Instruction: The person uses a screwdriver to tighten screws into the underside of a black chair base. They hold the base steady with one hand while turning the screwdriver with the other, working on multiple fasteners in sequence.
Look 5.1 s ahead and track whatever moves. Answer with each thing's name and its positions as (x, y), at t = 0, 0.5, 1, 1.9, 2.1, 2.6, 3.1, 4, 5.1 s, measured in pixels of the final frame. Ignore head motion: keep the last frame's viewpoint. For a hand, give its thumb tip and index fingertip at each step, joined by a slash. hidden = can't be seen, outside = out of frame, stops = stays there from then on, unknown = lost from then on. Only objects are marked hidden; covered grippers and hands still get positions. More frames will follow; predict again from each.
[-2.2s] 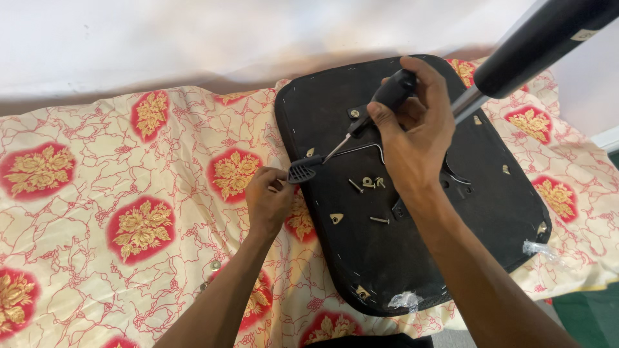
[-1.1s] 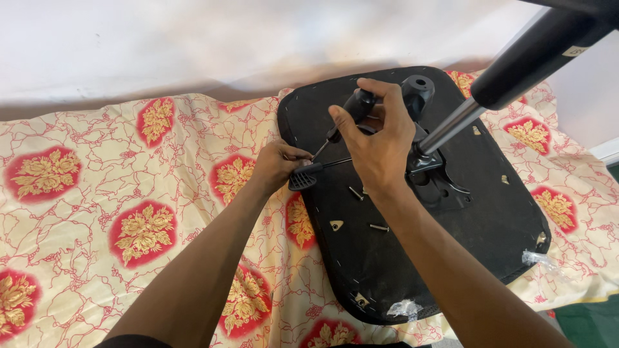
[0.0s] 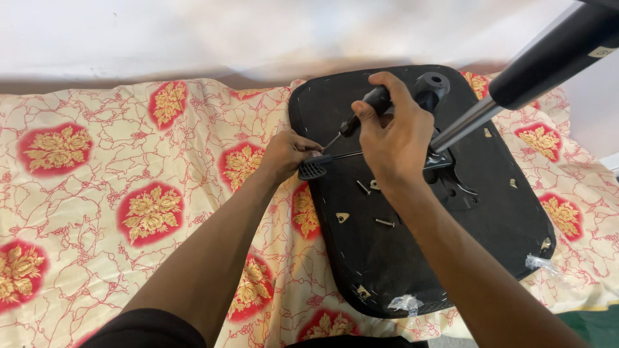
black-handled screwdriver: (358, 117) (367, 117) (363, 116) (358, 115) (356, 114) (353, 116) (337, 117) (350, 113) (354, 112)
right hand: (352, 100)/(371, 78) (373, 114)/(376, 77) (363, 102)/(374, 77) (352, 100)/(365, 63) (356, 97)/(361, 65) (360, 107)/(376, 51) (326, 107)/(337, 80) (349, 99)/(357, 71) (369, 98)/(367, 65)

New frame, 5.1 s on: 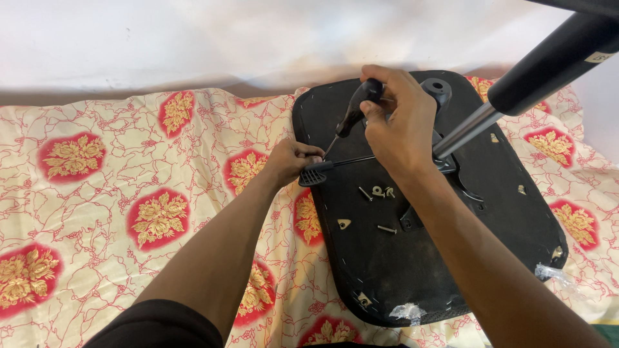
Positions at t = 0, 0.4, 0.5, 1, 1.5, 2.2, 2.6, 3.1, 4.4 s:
black-handled screwdriver: (352, 116) (344, 120) (343, 117) (353, 114) (349, 116) (340, 120) (346, 114) stops
right hand: (366, 102)/(363, 70) (336, 104)/(351, 78) (337, 100)/(347, 74) (366, 103)/(367, 63) (346, 99)/(356, 70) (333, 103)/(337, 73) (346, 98)/(358, 74) (343, 99)/(352, 80) (340, 92)/(359, 69)

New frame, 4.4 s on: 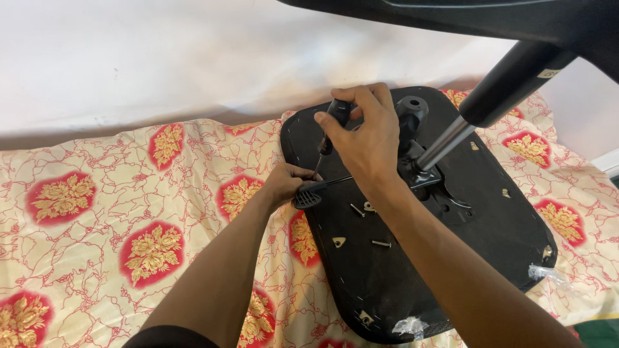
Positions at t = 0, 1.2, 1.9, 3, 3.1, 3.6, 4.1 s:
black-handled screwdriver: (329, 136) (338, 134) (333, 135) (343, 133) (344, 134) (326, 135) (333, 135)
right hand: (321, 118)/(336, 95) (339, 121)/(345, 99) (336, 119)/(338, 98) (344, 116)/(354, 94) (350, 119)/(355, 94) (312, 125)/(320, 100) (332, 124)/(346, 79)

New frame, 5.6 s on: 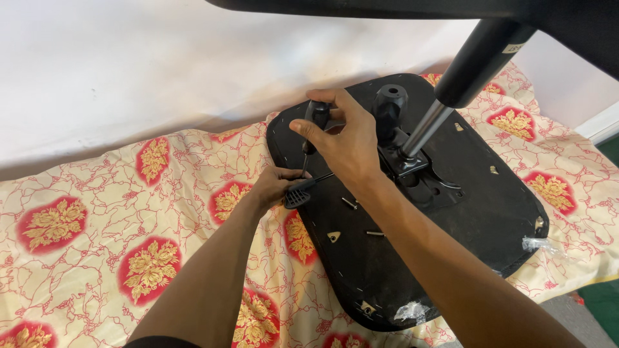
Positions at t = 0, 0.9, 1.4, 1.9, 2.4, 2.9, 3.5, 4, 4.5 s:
right hand: (293, 126)/(311, 99) (310, 121)/(318, 99) (310, 117)/(311, 91) (298, 125)/(312, 100) (310, 117)/(324, 91) (319, 115)/(324, 87) (311, 111)/(315, 96) (316, 111)/(321, 86) (303, 114)/(318, 91)

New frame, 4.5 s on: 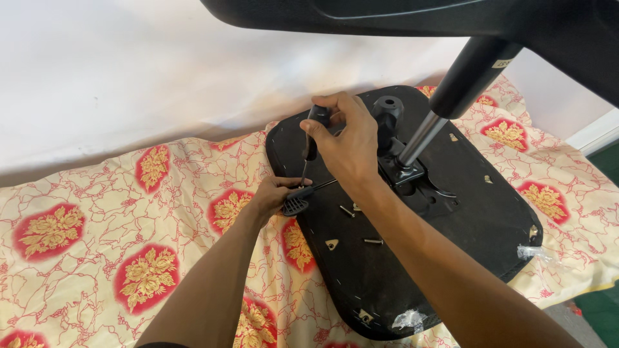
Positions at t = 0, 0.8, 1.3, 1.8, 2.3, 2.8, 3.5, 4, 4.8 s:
black-handled screwdriver: (311, 143) (310, 143) (306, 142) (296, 144) (300, 141) (298, 141) (307, 143) (314, 138) (307, 139)
right hand: (303, 124)/(318, 102) (298, 123)/(309, 98) (304, 123)/(299, 97) (281, 127)/(284, 107) (297, 118)/(296, 95) (284, 123)/(290, 98) (295, 125)/(300, 100) (318, 120)/(321, 93) (305, 121)/(304, 91)

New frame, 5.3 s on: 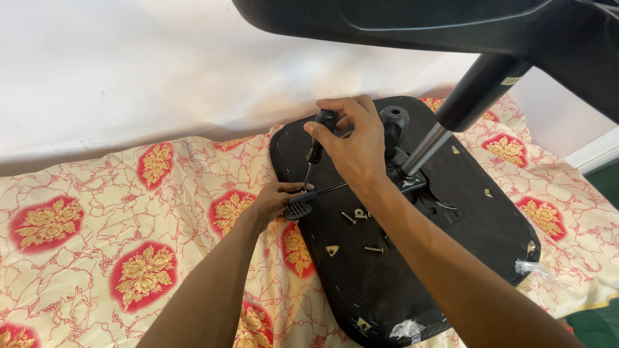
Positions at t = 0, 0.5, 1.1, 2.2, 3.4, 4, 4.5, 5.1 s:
right hand: (307, 128)/(319, 105) (323, 128)/(324, 99) (301, 140)/(320, 112) (317, 126)/(330, 102) (319, 127)/(322, 96) (317, 128)/(315, 95) (304, 123)/(313, 94) (304, 127)/(322, 101)

